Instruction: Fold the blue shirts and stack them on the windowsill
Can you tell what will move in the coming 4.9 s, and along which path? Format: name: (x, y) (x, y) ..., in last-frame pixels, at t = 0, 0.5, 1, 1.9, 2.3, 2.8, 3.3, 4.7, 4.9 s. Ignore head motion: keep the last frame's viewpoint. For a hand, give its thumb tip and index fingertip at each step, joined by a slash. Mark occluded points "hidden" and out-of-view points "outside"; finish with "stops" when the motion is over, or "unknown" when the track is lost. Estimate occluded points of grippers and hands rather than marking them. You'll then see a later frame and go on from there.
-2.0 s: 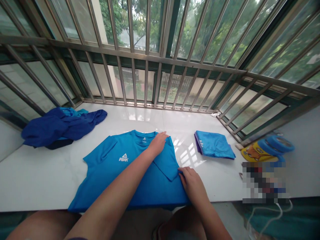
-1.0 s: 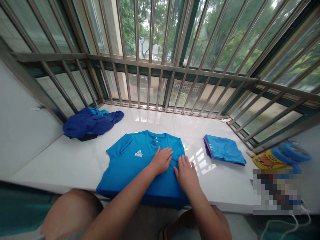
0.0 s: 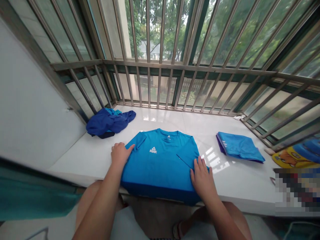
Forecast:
turquoise T-shirt with white logo: (162, 165) (168, 164) (168, 165) (169, 163) stops
left hand: (132, 145)/(124, 145) (147, 163)/(151, 154) (136, 161)/(138, 155) (129, 158)/(135, 155) (128, 160)/(133, 159) (121, 158)/(125, 156) (111, 168)/(113, 159) (145, 136)/(140, 134) (147, 133)/(142, 133)
right hand: (192, 169)/(194, 159) (165, 161)/(166, 156) (145, 142)/(146, 143) (143, 135)/(149, 133) (142, 132)/(144, 131) (137, 178)/(136, 162) (138, 178)/(139, 161) (191, 140)/(193, 142) (192, 139)/(194, 141)

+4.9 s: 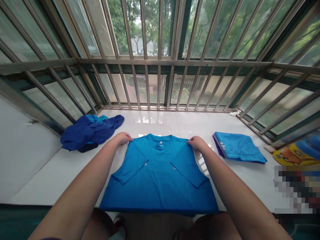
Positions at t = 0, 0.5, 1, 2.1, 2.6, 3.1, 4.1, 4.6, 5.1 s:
turquoise T-shirt with white logo: (160, 173) (161, 176) (160, 174) (160, 189) (158, 186) (159, 185) (161, 174) stops
left hand: (137, 140)/(131, 140) (132, 142)/(130, 141) (136, 141)/(131, 142) (122, 170)/(120, 166) (122, 164)/(122, 158) (126, 164)/(127, 159) (125, 151)/(129, 148) (131, 173)/(134, 163) (118, 199)/(120, 184)
right hand: (188, 143)/(190, 145) (193, 149)/(194, 150) (189, 144)/(190, 145) (200, 175)/(200, 176) (197, 170)/(196, 167) (189, 165)/(188, 162) (196, 153)/(191, 151) (192, 182)/(188, 169) (203, 207)/(202, 188)

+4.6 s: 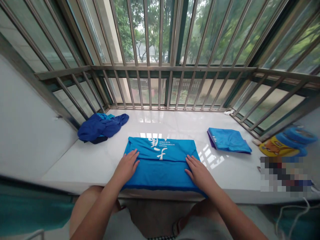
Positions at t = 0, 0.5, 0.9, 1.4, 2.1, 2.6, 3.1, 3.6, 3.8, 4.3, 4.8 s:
turquoise T-shirt with white logo: (162, 164) (162, 164) (162, 165) (162, 165) (161, 157) (164, 167) (163, 167) (163, 159) (163, 138) (167, 160) (171, 161)
left hand: (137, 160)/(138, 153) (126, 180)/(127, 170) (114, 193)/(123, 178) (122, 161)/(126, 157) (133, 130)/(133, 130) (119, 184)/(124, 180) (130, 158)/(132, 151) (132, 147)/(131, 147) (127, 141)/(127, 141) (128, 172)/(132, 166) (133, 151)/(134, 149)
right hand: (187, 168)/(185, 158) (197, 188)/(196, 174) (201, 195)/(198, 179) (197, 164)/(199, 168) (192, 135)/(192, 134) (213, 181)/(207, 178) (197, 161)/(200, 155) (193, 152)/(192, 152) (200, 145)/(198, 143) (207, 171)/(201, 165) (206, 157)/(208, 160)

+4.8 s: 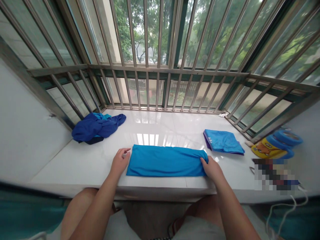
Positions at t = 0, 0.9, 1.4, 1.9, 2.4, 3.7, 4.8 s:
turquoise T-shirt with white logo: (167, 161) (160, 164) (177, 164) (227, 128) (225, 137) stops
navy blue polo shirt: (95, 127) (95, 127) (95, 127) (95, 127) (95, 127) (143, 163) (178, 145)
left hand: (129, 151)/(131, 149) (130, 156)/(135, 155) (130, 154)/(133, 152) (130, 154)/(133, 151) (121, 144)/(122, 140) (123, 165)/(130, 161) (96, 96)/(97, 95)
right hand: (202, 157)/(203, 160) (130, 188)/(137, 163) (182, 152)/(180, 154) (240, 119)/(230, 121) (191, 165)/(193, 157) (169, 181)/(161, 179) (262, 107)/(268, 130)

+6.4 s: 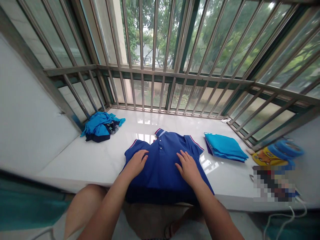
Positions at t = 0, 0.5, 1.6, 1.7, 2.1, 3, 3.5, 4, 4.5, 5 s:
navy blue polo shirt: (162, 168) (150, 175) (161, 163) (161, 164) (160, 165) (154, 165) (153, 164) stops
left hand: (146, 156)/(149, 154) (122, 161)/(118, 155) (144, 129)/(145, 124) (149, 139)/(149, 134) (143, 162)/(142, 152) (181, 150)/(180, 143) (181, 150)/(180, 143) (175, 145)/(178, 143) (179, 152)/(179, 149) (177, 150)/(180, 150)
right hand: (177, 164)/(176, 156) (178, 182)/(177, 177) (181, 137)/(183, 131) (176, 145)/(179, 139) (175, 166)/(178, 157) (206, 156)/(204, 155) (210, 158)/(211, 157) (180, 171)/(171, 164) (193, 177)/(191, 173) (200, 176)/(198, 173)

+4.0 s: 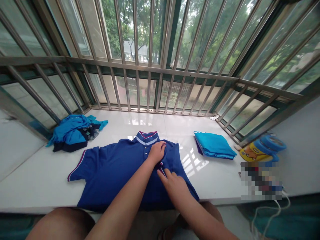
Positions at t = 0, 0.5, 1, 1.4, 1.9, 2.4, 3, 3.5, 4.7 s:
left hand: (165, 147)/(168, 145) (169, 155)/(169, 151) (167, 153)/(169, 152) (166, 153)/(170, 152) (180, 147)/(177, 147) (172, 144)/(174, 145) (174, 181)/(175, 177) (176, 190)/(175, 176) (99, 158)/(97, 158)
right hand: (169, 177)/(160, 170) (184, 183)/(182, 177) (191, 180)/(189, 176) (183, 176)/(183, 166) (180, 176)/(180, 166) (180, 176)/(180, 166) (182, 172)/(181, 163) (177, 170)/(182, 161) unknown

